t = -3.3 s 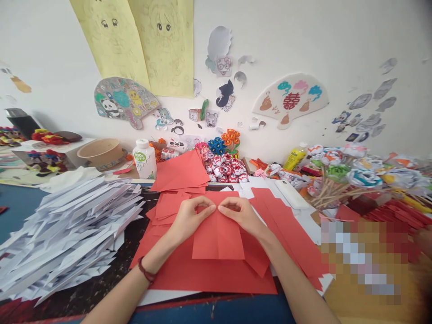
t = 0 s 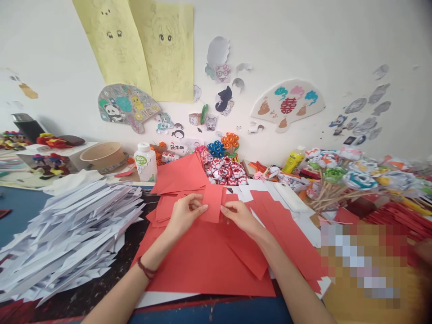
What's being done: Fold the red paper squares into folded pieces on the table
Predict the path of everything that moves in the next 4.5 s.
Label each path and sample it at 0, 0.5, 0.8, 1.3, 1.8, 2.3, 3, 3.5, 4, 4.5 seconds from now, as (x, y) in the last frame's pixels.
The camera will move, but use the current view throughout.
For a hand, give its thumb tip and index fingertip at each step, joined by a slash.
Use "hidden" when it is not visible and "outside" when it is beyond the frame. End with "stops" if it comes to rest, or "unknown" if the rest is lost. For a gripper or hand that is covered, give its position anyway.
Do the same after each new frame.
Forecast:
small creased red paper: (213, 203) (187, 209) (171, 212) stops
small red paper square: (239, 233) (239, 233) (239, 233) (238, 219) (230, 204) (222, 194) (219, 198) (218, 208) stops
right hand: (220, 206)/(219, 217) (236, 206)/(236, 202) (233, 215)/(235, 206) (234, 201)/(237, 202) (240, 191)/(237, 186) (224, 200)/(218, 202) (223, 201)/(231, 213) (225, 201)/(223, 204) stops

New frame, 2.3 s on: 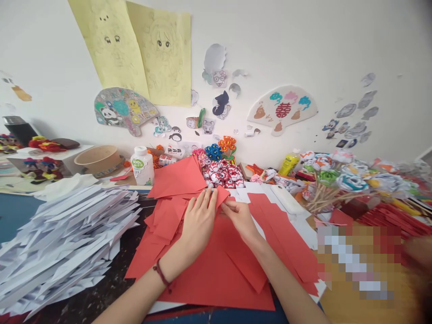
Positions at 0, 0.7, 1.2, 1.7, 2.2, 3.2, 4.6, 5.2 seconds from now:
small red paper square: (220, 198) (217, 202) (216, 212) (215, 212) (215, 212) (216, 214) (216, 217) (217, 221)
left hand: (212, 208)/(218, 190) (220, 208)/(214, 190) (216, 207)/(217, 201) (216, 208)/(217, 201) (216, 208)/(217, 201) (219, 218)/(197, 218) (215, 205)/(210, 212) (209, 199)/(204, 212)
right hand: (222, 203)/(216, 206) (221, 205)/(229, 216) (222, 204)/(221, 208) (223, 204)/(220, 208) (223, 204)/(219, 208) (225, 202)/(222, 209) (224, 204)/(223, 212) (222, 206)/(222, 214)

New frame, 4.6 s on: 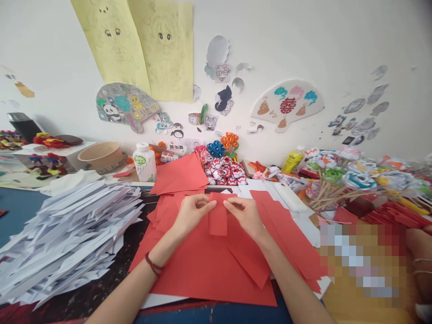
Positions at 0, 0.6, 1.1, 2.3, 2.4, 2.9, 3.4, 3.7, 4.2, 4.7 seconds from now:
small red paper square: (218, 214) (220, 218) (220, 215) (220, 209) (220, 211) (221, 225) (225, 205) (220, 210) (224, 223) (214, 208)
left hand: (217, 202)/(213, 208) (211, 195)/(207, 208) (216, 202)/(204, 213) (211, 202)/(207, 212) (213, 205)/(210, 215) (216, 212)/(215, 219) (206, 202)/(206, 208) (215, 199)/(214, 205) (215, 202)/(211, 213) (203, 192)/(201, 200)
right hand: (226, 201)/(225, 209) (225, 203)/(225, 211) (228, 201)/(227, 208) (230, 198)/(228, 195) (228, 201)/(226, 201) (223, 207)/(223, 212) (245, 192)/(243, 196) (229, 201)/(227, 204) (225, 211)/(226, 220) (227, 203)/(224, 196)

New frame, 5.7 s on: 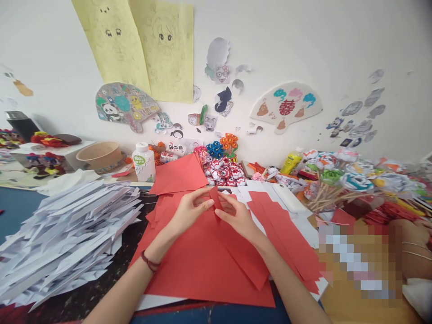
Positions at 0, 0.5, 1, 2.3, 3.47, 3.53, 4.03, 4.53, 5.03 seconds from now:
small red paper square: (215, 202) (221, 209) (220, 217) (216, 235) (219, 219) (220, 219) (220, 219) (222, 207) (218, 204)
left hand: (215, 201)/(215, 189) (209, 198)/(209, 207) (210, 199)/(205, 206) (217, 209)/(219, 213) (213, 200)/(213, 202) (213, 199)/(213, 202) (213, 199)/(213, 202) (217, 201)/(212, 205) (209, 199)/(200, 210)
right hand: (216, 210)/(215, 191) (222, 204)/(223, 209) (222, 205)/(224, 213) (220, 210)/(220, 215) (225, 203)/(235, 217) (225, 203)/(235, 216) (226, 203)/(230, 214) (232, 195)/(226, 200) (226, 205)/(225, 208)

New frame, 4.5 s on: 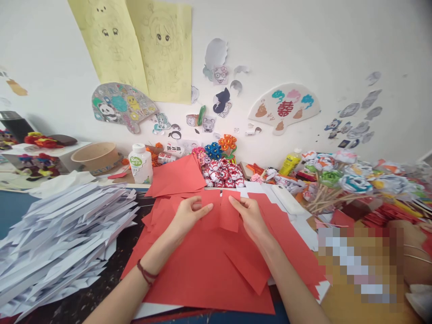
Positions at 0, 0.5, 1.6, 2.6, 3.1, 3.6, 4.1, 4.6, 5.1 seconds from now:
small red paper square: (219, 210) (215, 206) (212, 200) (159, 216) stops
red paper rectangle: (246, 259) (246, 259) (246, 259) (246, 259) (246, 259) (222, 206) (212, 224) (221, 211) (216, 205)
left hand: (215, 203)/(209, 207) (207, 201)/(198, 212) (195, 192)/(180, 203) (165, 188)/(158, 188) (211, 222)/(205, 218) (198, 191)/(195, 196) (214, 216)/(219, 202) (213, 206)/(212, 202) (210, 208)/(205, 193)
right hand: (230, 198)/(224, 202) (224, 207)/(223, 211) (230, 201)/(236, 213) (233, 211)/(238, 206) (229, 214)/(232, 211) (228, 210)/(228, 209) (225, 212)/(221, 214) (235, 195)/(224, 194) (226, 202)/(223, 211)

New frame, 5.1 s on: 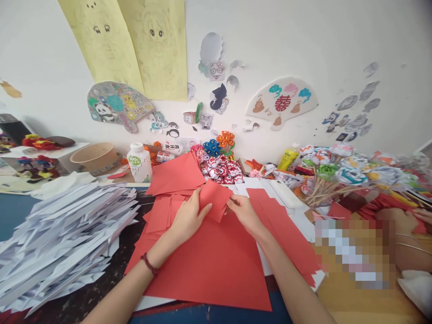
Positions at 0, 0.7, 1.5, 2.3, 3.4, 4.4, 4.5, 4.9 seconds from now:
red paper rectangle: (215, 201) (215, 200) (212, 202) (211, 204) (212, 205) (213, 207) (213, 210) (209, 212)
left hand: (210, 204)/(204, 189) (208, 199)/(206, 191) (210, 198)/(208, 194) (210, 200)/(210, 196) (205, 197)/(210, 199) unknown
right hand: (224, 198)/(223, 207) (226, 196)/(233, 210) (225, 198)/(228, 210) (225, 200)/(229, 211) (225, 199)/(230, 211) (225, 202)/(231, 212) (224, 203)/(230, 214) (222, 206)/(229, 217)

